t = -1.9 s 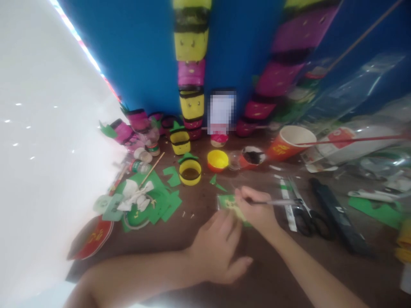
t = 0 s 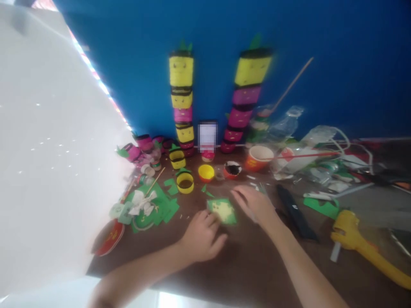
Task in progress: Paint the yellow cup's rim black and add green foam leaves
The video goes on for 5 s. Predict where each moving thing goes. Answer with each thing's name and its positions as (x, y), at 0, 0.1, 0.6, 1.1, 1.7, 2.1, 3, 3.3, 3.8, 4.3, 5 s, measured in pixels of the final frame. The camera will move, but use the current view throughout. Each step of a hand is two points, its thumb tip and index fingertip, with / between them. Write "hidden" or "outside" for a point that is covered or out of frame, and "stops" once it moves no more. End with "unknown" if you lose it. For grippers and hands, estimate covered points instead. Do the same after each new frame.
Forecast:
pale yellow paper sheet: (222, 210) (222, 210) (222, 210) (215, 203) (210, 203) (214, 205) (222, 213) (223, 218) (225, 219) (226, 219) (221, 216)
black-handled scissors: (265, 192) (265, 192) (265, 192) (265, 192) (265, 192) (273, 209) (250, 244) (243, 240) (238, 236) stops
left hand: (225, 237)/(224, 226) (220, 233)/(221, 226) (213, 214)/(206, 213) (208, 206)/(208, 208) (201, 201)/(205, 197) (206, 205)/(207, 206) (218, 210)/(217, 205) (219, 213)/(218, 209) (222, 216)/(220, 211) (221, 216)/(220, 211) (219, 213)/(215, 206)
right hand: (236, 192)/(233, 193) (240, 197)/(233, 194) (302, 222)/(293, 214) (237, 174)/(227, 165) (234, 153)/(226, 150) (277, 217)/(275, 218) (241, 242)/(251, 256) (234, 238)/(241, 249) (231, 234)/(234, 244) (230, 233)/(235, 243) (230, 236)/(238, 245)

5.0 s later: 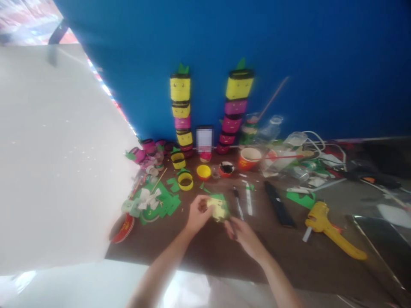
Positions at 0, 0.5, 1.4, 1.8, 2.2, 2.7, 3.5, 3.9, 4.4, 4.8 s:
pale yellow paper sheet: (217, 209) (213, 206) (210, 202) (209, 201) (209, 198) stops
left hand: (215, 206)/(211, 200) (210, 202)/(210, 198) (210, 203)/(210, 195) (208, 201)/(207, 194) (207, 200)/(204, 193) (205, 198)/(204, 195) (204, 197)/(203, 190) (204, 197)/(201, 190) (205, 197)/(198, 187) (206, 197)/(204, 205)

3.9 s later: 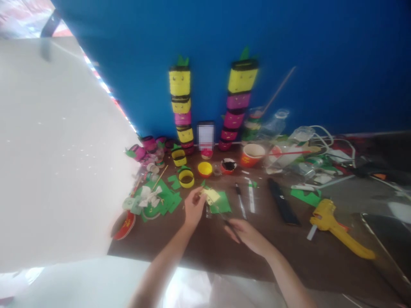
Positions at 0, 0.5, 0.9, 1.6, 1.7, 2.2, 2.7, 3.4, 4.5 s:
pale yellow paper sheet: (211, 195) (212, 194) (212, 194) (212, 196) (212, 196) (212, 194) (213, 194) (213, 194) (217, 201)
left hand: (205, 194)/(202, 187) (206, 195)/(199, 185) (207, 195)/(206, 203) (206, 194)/(206, 202) (206, 194)/(206, 202) (213, 199)/(207, 202) (213, 199)/(208, 199) (211, 198)/(206, 191) (216, 204)/(215, 193)
right hand: (224, 225)/(230, 235) (224, 226)/(230, 234) (224, 226)/(229, 234) (224, 226)/(229, 235) (223, 226)/(230, 235) (223, 226)/(230, 234) (224, 226)/(230, 234) (226, 226)/(231, 234) (230, 221)/(239, 231)

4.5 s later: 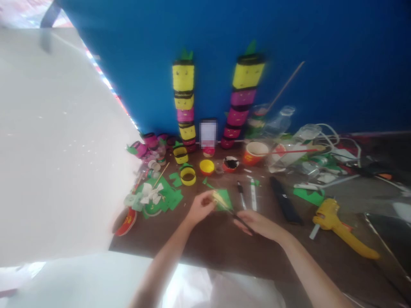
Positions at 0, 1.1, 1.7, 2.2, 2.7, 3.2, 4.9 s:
pale yellow paper sheet: (219, 199) (221, 200) (219, 201) (248, 185) (244, 184) stops
black-handled scissors: (235, 216) (235, 216) (235, 215) (253, 197) (252, 199) (237, 194) (238, 205)
small pale yellow paper cutout: hidden hidden hidden (212, 197) (213, 198) (222, 192) (217, 186)
left hand: (218, 202)/(217, 191) (218, 203)/(218, 191) (215, 202)/(213, 189) (212, 200)/(211, 190) (215, 200)/(212, 192) (221, 196)/(219, 188) (218, 186)/(217, 192)
right hand: (232, 219)/(241, 229) (232, 221)/(245, 227) (233, 220)/(247, 226) (254, 190)/(248, 206) (247, 199)/(247, 201) (224, 195)/(230, 191) (228, 207)/(241, 210)

